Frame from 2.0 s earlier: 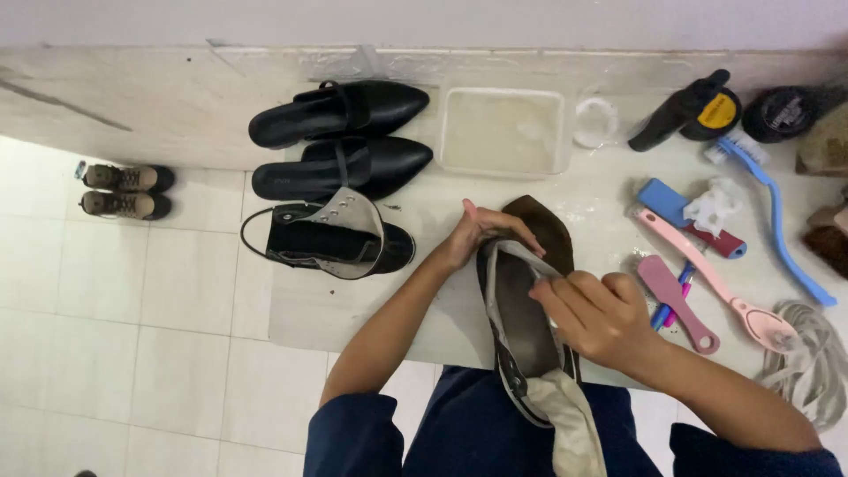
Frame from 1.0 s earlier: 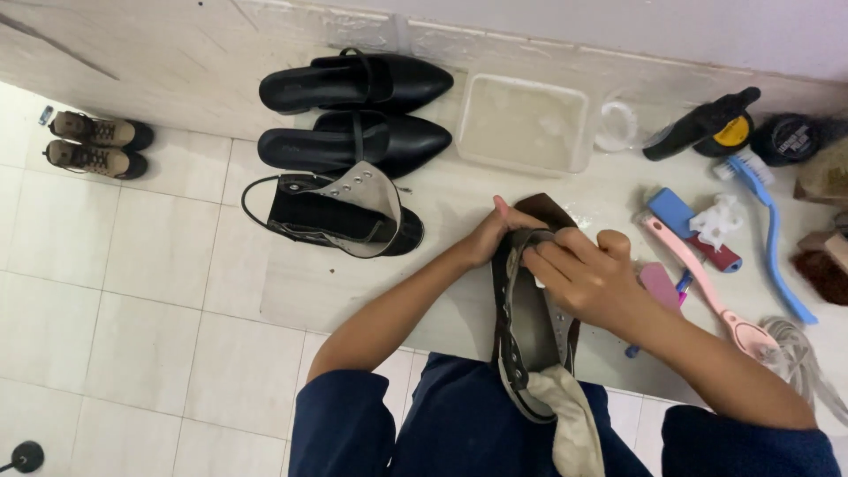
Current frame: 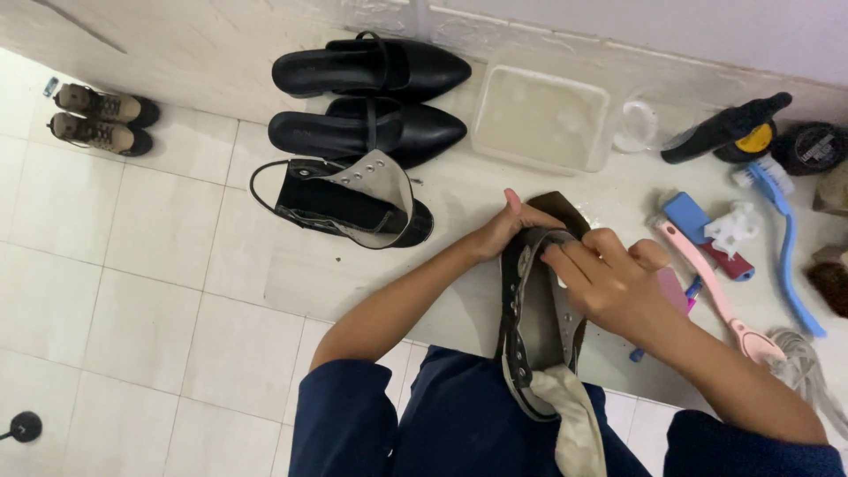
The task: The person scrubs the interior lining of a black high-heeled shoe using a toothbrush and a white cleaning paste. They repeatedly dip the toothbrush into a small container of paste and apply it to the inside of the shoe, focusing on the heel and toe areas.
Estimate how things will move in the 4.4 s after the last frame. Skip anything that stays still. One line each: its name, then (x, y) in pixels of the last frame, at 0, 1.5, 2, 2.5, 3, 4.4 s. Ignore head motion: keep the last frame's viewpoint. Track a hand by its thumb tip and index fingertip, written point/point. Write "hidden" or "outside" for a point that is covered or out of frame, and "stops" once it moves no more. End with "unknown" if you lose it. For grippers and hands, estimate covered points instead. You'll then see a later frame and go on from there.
black high-top shoe with grey lining and cream tongue: (541, 326) (539, 327) (549, 327) (562, 324) (569, 325) (560, 321)
white toothbrush: (559, 277) (562, 279) (560, 277) (743, 203) (694, 144) (579, 266)
left hand: (509, 193)/(577, 238) (489, 184)/(576, 244) (487, 183)/(581, 247) (526, 214)/(579, 232) (534, 215)/(597, 244) (514, 194)/(603, 192)
right hand: (576, 249)/(554, 253) (575, 268)/(552, 262) (565, 262)/(551, 267) (750, 181)/(742, 201) (729, 109)/(691, 134) (577, 249)/(560, 249)

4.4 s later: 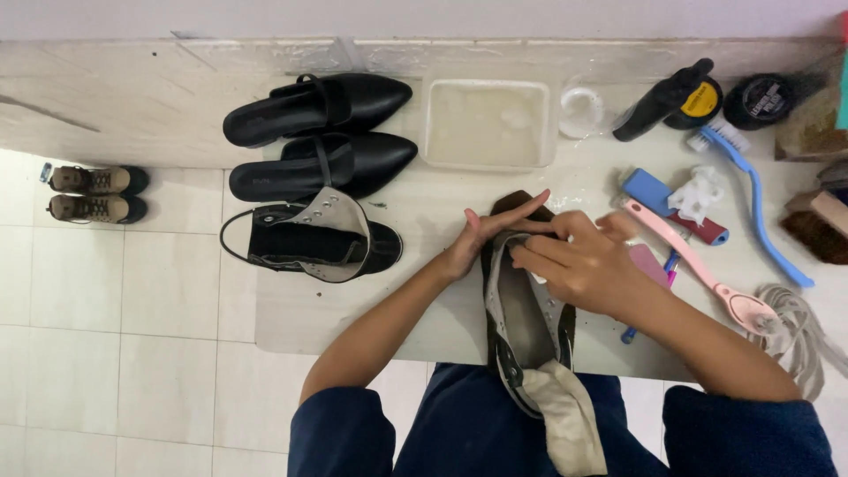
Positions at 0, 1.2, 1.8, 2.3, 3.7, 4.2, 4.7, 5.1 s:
black high-top shoe with grey lining and cream tongue: (529, 325) (528, 324) (534, 332) (530, 326) (536, 327) (539, 330) stops
white toothbrush: (533, 269) (534, 273) (524, 282) (532, 273) (535, 268) (658, 241) (615, 118) (565, 271)
left hand: (459, 210)/(551, 189) (454, 208)/(543, 180) (451, 210)/(544, 180) (451, 212)/(546, 182) (460, 202)/(557, 204) (473, 220)/(553, 225) (440, 240)/(548, 208) (460, 257)/(559, 218)
right hand: (526, 254)/(513, 254) (540, 263)/(518, 256) (527, 280)/(514, 275) (526, 265)/(517, 261) (533, 245)/(516, 246) (681, 220)/(679, 243) (614, 109)/(614, 107) (555, 260)/(555, 271)

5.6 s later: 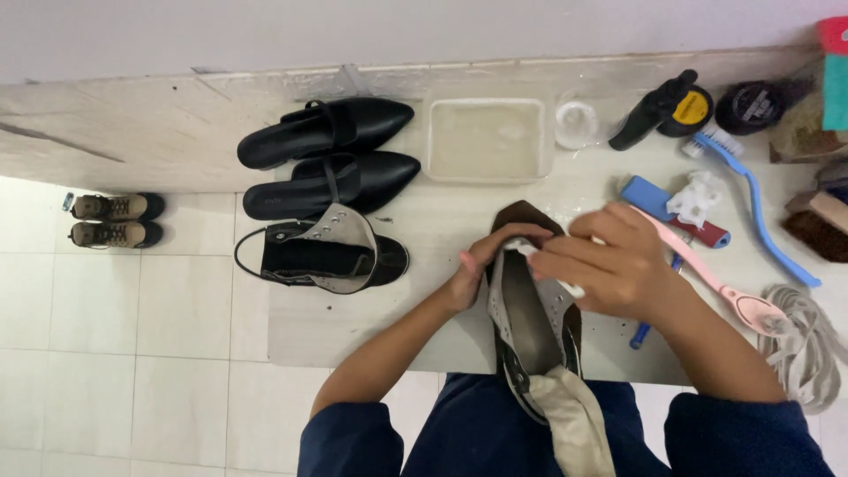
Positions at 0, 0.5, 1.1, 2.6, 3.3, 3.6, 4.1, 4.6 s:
black high-top shoe with grey lining and cream tongue: (535, 333) (533, 333) (529, 334) (523, 335) stops
white toothbrush: (547, 269) (559, 279) (554, 277) (554, 281) (558, 315) (554, 309) (552, 311) (550, 303)
left hand: (447, 251)/(546, 225) (444, 251)/(550, 234) (445, 247)/(548, 237) (477, 242)/(553, 252) (500, 241)/(550, 257) (499, 238)/(554, 244) stops
right hand: (543, 258)/(530, 262) (576, 263)/(551, 266) (561, 263)/(542, 262) (561, 255)/(559, 276) (574, 289)/(563, 302) (557, 285)/(562, 299) (555, 292)/(550, 295) (538, 283)/(522, 273)

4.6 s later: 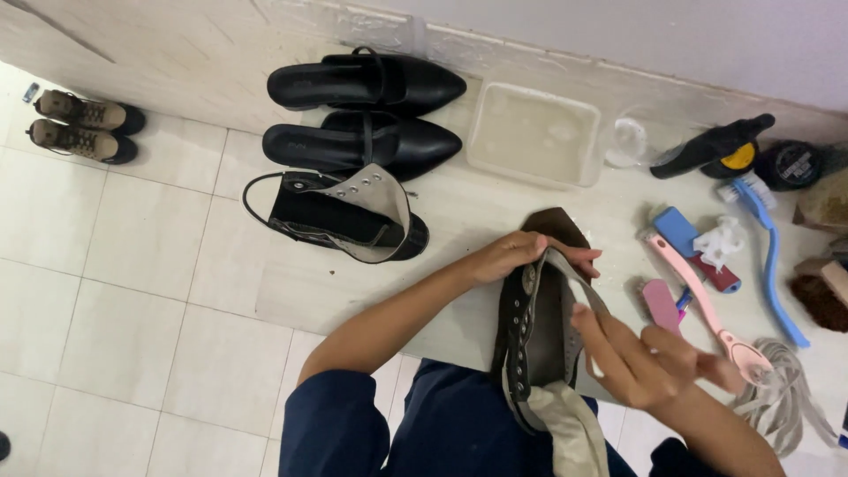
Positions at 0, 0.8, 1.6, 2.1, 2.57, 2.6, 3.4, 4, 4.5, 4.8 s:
white toothbrush: (584, 317) (598, 321) (565, 293) (566, 296) (575, 314) (579, 310) (559, 308) (553, 292) (570, 299) (571, 312)
left hand: (551, 238)/(598, 258) (547, 242)/(592, 257) (549, 237)/(596, 248) (552, 239)/(598, 250) (549, 242)/(597, 254) (549, 244)/(596, 255) (534, 217)/(597, 230) (528, 225)/(593, 276) (532, 226)/(595, 278) (538, 236)/(594, 291)
right hand: (576, 294)/(560, 280) (601, 301)/(600, 309) (585, 287)/(561, 282) (579, 301)/(561, 292) (584, 310)/(571, 304) (581, 308)/(572, 301) (573, 316)/(559, 309) (548, 291)/(563, 299) (562, 320)/(576, 318) (580, 314)/(581, 330)

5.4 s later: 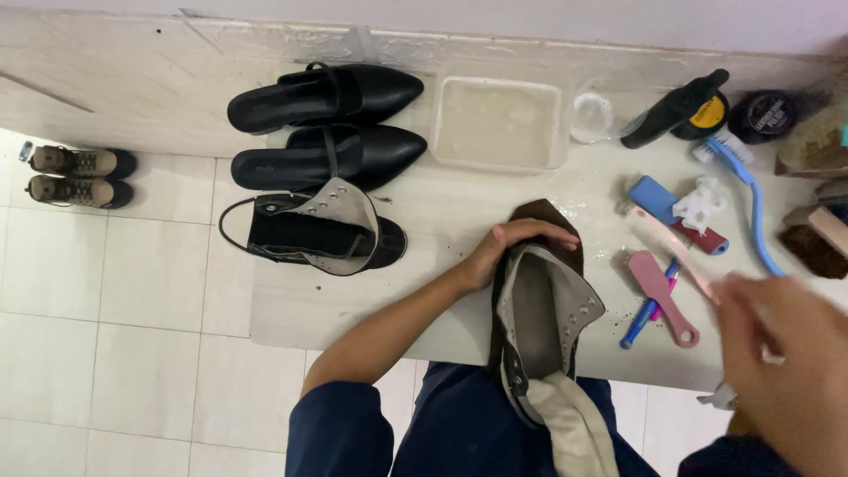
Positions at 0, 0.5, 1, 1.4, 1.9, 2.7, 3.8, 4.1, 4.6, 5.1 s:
white toothbrush: (717, 298) (611, 116) (659, 200) (577, 242) (560, 244) (597, 238) (719, 132) (622, 116) (682, 206) (586, 230)
left hand: (493, 229)/(572, 245) (488, 265)/(575, 232) (498, 253)/(573, 232) (487, 241)/(567, 226) (479, 228)/(557, 227) (537, 254)/(567, 227) (525, 244)/(572, 235) (505, 234)/(565, 226) (521, 242)/(567, 233) (501, 234)/(564, 223)
right hand: (718, 292)/(718, 295) (627, 128)/(624, 123) (662, 199)/(677, 190) (565, 228)/(557, 232) (561, 231)/(546, 242) (601, 222)/(591, 235) (731, 123)/(724, 127) (625, 111)/(626, 115) (705, 205)/(711, 201) (569, 230)/(598, 220)

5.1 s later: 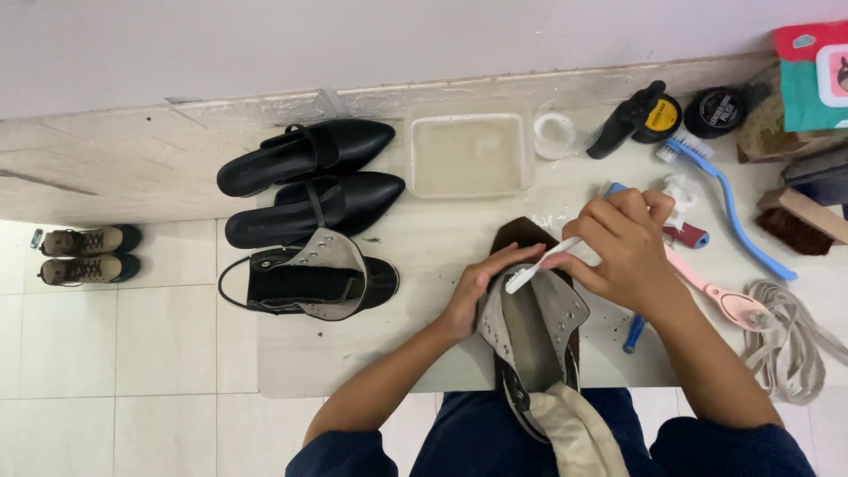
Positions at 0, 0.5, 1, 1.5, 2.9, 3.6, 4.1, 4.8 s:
black high-top shoe with grey lining and cream tongue: (534, 348) (536, 343) (544, 338) (542, 334) (542, 331) (540, 332) (538, 329) (541, 325)
white toothbrush: (559, 250) (575, 232) (568, 243) (556, 258) (573, 245) (547, 260) (557, 252) (582, 240)
left hand: (479, 266)/(539, 246) (517, 288)/(544, 238) (528, 304)/(547, 237) (516, 293)/(551, 239) (516, 302)/(551, 233) (514, 302)/(549, 238) (515, 300)/(547, 233) (514, 292)/(549, 235)
right hand: (543, 252)/(570, 239) (566, 233)/(585, 215) (553, 247)/(573, 235) (543, 257)/(562, 250) (558, 245)/(579, 239) (531, 259)/(551, 255) (546, 251)/(567, 244) (569, 240)/(597, 230)

